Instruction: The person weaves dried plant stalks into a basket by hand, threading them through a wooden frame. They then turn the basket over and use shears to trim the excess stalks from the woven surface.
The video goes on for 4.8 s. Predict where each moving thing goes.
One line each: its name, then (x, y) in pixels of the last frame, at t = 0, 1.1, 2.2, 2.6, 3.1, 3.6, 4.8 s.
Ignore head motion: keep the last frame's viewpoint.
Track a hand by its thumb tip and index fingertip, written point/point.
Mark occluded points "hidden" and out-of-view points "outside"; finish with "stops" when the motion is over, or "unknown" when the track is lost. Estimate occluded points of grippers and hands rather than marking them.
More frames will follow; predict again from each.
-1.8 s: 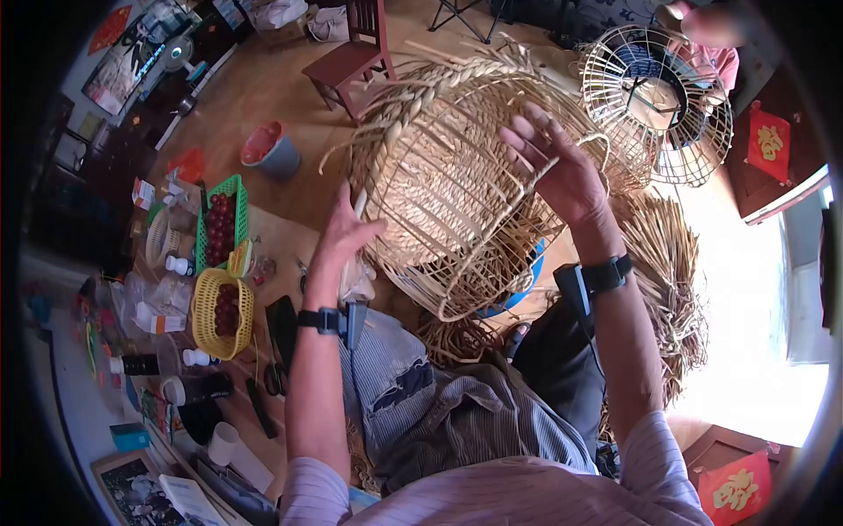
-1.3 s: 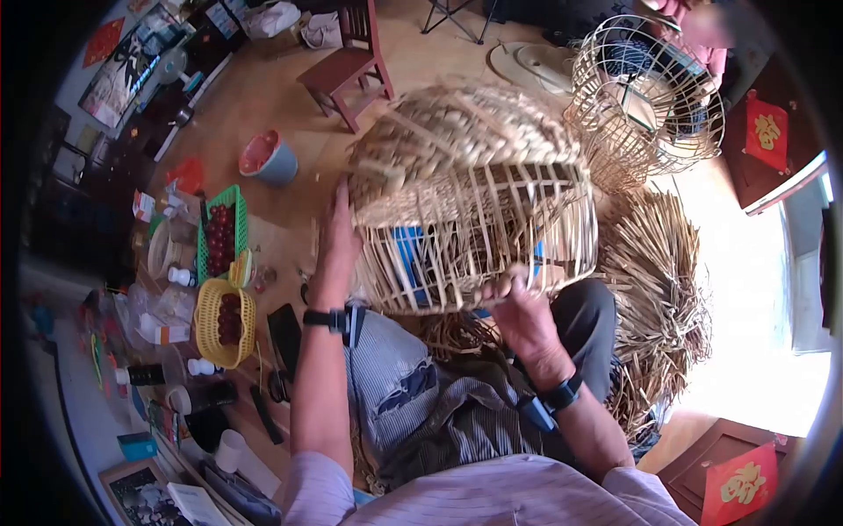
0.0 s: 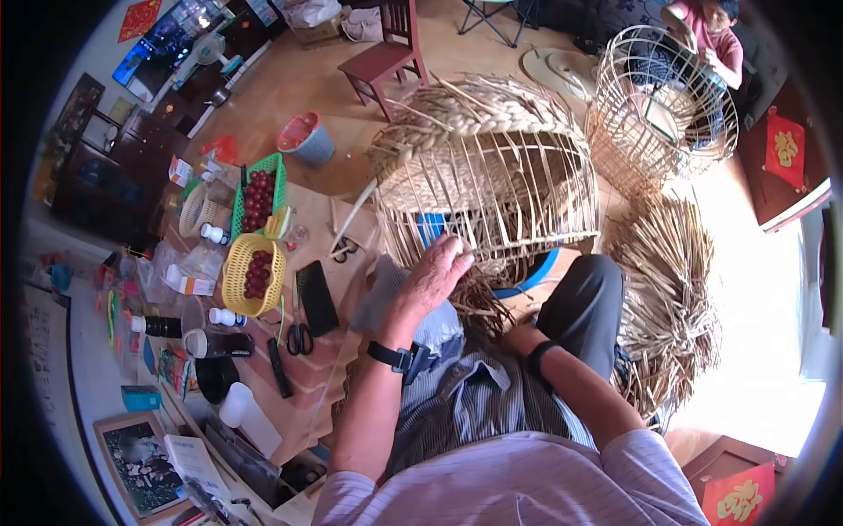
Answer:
partly woven straw basket: (485, 181) (491, 170) (493, 164) (493, 163) (492, 176) (524, 216) (541, 260)
left hand: (470, 258)/(463, 252) (475, 246)/(472, 243) (478, 251)/(470, 247) (477, 256)/(470, 250) (462, 277)/(458, 276) (448, 337)/(441, 331) (361, 286)/(358, 281)
right hand: (499, 356)/(507, 353) (705, 244)/(708, 225) (644, 232)/(650, 233) (569, 135)/(570, 134) (561, 151)/(556, 163) (592, 261)/(588, 277) (612, 331)/(614, 328)

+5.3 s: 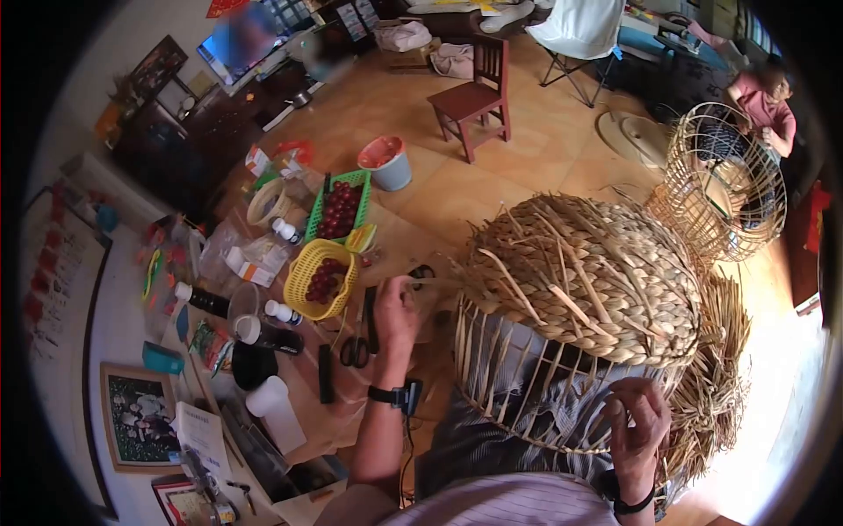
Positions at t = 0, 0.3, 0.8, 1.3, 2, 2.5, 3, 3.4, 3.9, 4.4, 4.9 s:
partly woven straw basket: (577, 316) (570, 315) (576, 313) (603, 311) (588, 317) (576, 316) (578, 314) (579, 318) (604, 243) (597, 231) (578, 244)
small black-handled shears: (420, 274) (420, 274) (425, 287) (483, 417) (729, 334) hidden hidden hidden hidden hidden hidden
left hand: (405, 293)/(406, 278) (428, 296)/(433, 280) (433, 299)/(430, 286) (490, 432)/(462, 435) (457, 314)/(455, 309) (446, 288)/(450, 293) (449, 293)/(458, 298) (453, 295)/(468, 288) (468, 204)/(480, 204) (448, 227)/(467, 229) (447, 258)/(462, 258)
right hand: (608, 401)/(613, 399) (571, 418)/(574, 415) (560, 419)/(564, 415) (519, 428)/(518, 390) (742, 329)/(732, 320) (685, 308)/(677, 301) (685, 316)/(682, 308) (682, 336)/(682, 330) (712, 282)/(711, 276) (719, 226)/(717, 216) (691, 270)/(687, 246)

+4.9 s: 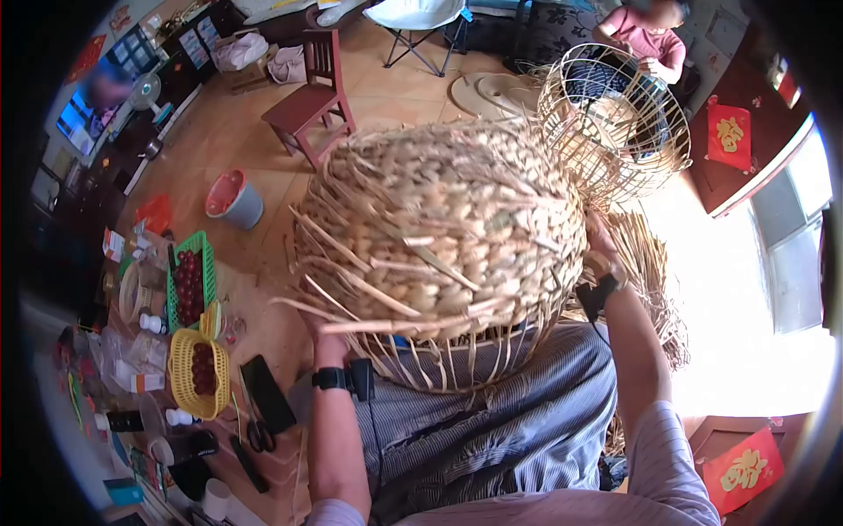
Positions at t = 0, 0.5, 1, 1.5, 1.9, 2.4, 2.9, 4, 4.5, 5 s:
partly woven straw basket: (441, 250) (457, 274) (462, 317) (465, 318) (480, 307) (481, 309) (478, 305) (476, 298) stops
small black-handled shears: hidden (585, 240) (585, 260) (590, 268) (620, 311) (615, 356) (603, 348) (583, 314) (584, 316) (582, 300)
left hand: (307, 302)/(326, 293) (349, 336)/(343, 327) (283, 388)/(268, 367) (444, 298)/(454, 267) (456, 303)/(467, 267) (437, 301)/(458, 269) (444, 261)/(452, 246) (564, 281)/(560, 272) (571, 265)/(561, 255) (537, 258)/(542, 244)
right hand: (588, 233)/(577, 206) (577, 242)/(570, 231) (580, 265)/(576, 271) (584, 269)/(578, 279) (611, 316)/(636, 305) (597, 376)/(621, 346) (606, 361)/(616, 338) (586, 332)/(590, 306) (586, 334)/(588, 313) (583, 312)/(588, 287)

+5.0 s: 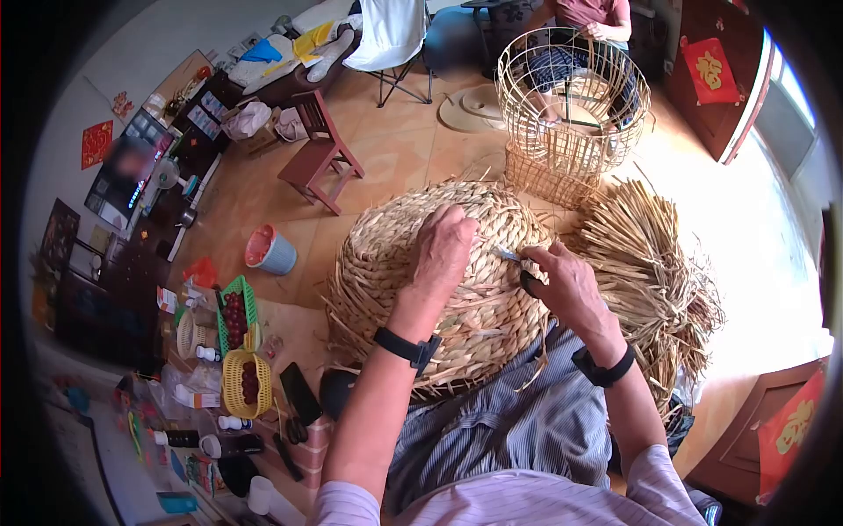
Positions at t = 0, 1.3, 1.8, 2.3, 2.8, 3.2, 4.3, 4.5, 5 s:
small black-handled shears: (523, 267) (529, 289) (507, 286) (503, 287) (491, 282) (487, 278) (480, 270) (479, 271) (470, 267)
left hand: (473, 240)/(473, 227) (465, 262)/(460, 246) (464, 273)/(461, 268) (439, 249)/(435, 241) (439, 283)/(438, 268) (440, 275)/(448, 260) (441, 264)/(435, 258) (441, 261)/(433, 257) (425, 264)/(416, 249)
right hand: (527, 278)/(526, 255) (531, 303)/(531, 279) (521, 299)/(514, 275) (515, 302)/(511, 285) (506, 291)/(505, 279) (505, 287)/(499, 272) (502, 278)/(499, 269) (500, 281)/(499, 273) (485, 278)/(488, 268)

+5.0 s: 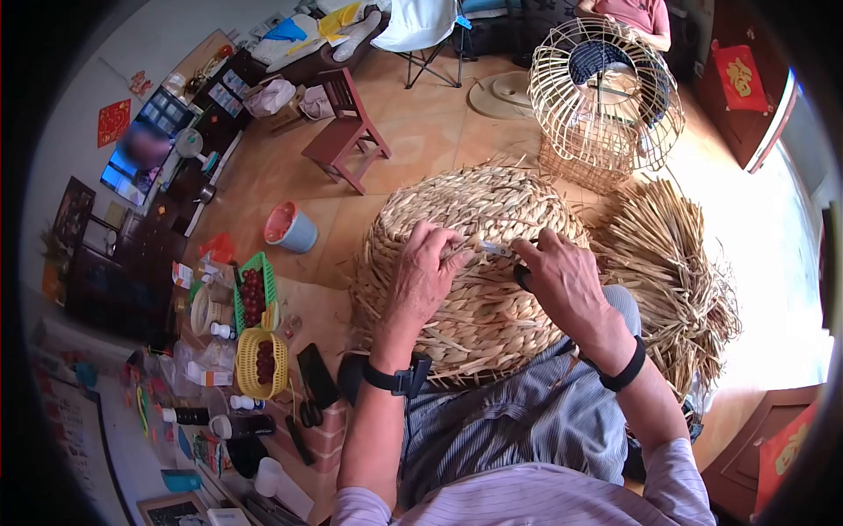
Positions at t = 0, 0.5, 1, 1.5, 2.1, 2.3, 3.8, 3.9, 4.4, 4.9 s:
small black-handled shears: (511, 255) (506, 251) (498, 251) (495, 255) (483, 248) (488, 259) (583, 295) (583, 293) (579, 290) (575, 288)
left hand: (464, 249)/(455, 233) (463, 247)/(459, 239) (461, 243)/(458, 242) (436, 252)/(442, 222) (449, 246)/(443, 240) (440, 236)/(433, 234) (547, 272)/(543, 262) (545, 274)/(542, 261) (538, 263)/(533, 259) (553, 266)/(542, 263)
right hand: (526, 267)/(529, 257) (527, 260)/(522, 250) (522, 262)/(515, 250) (515, 263)/(514, 255) (505, 266)/(500, 254) (507, 270)/(507, 261) (587, 318)/(591, 294) (586, 314)/(592, 288) (584, 313)/(590, 282) (578, 311)/(585, 283)

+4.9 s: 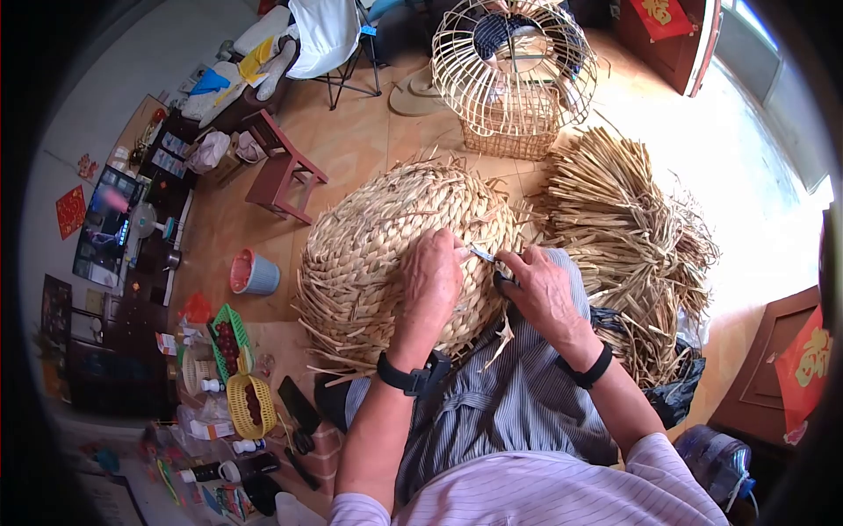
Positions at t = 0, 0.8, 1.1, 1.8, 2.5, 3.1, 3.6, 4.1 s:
left hand: (462, 249)/(452, 249) (466, 267)/(456, 255) (465, 259)/(457, 253) (468, 249)/(462, 252) (468, 265)/(457, 252) (467, 253)/(461, 250) (466, 253)/(461, 249) (466, 242)/(461, 241)

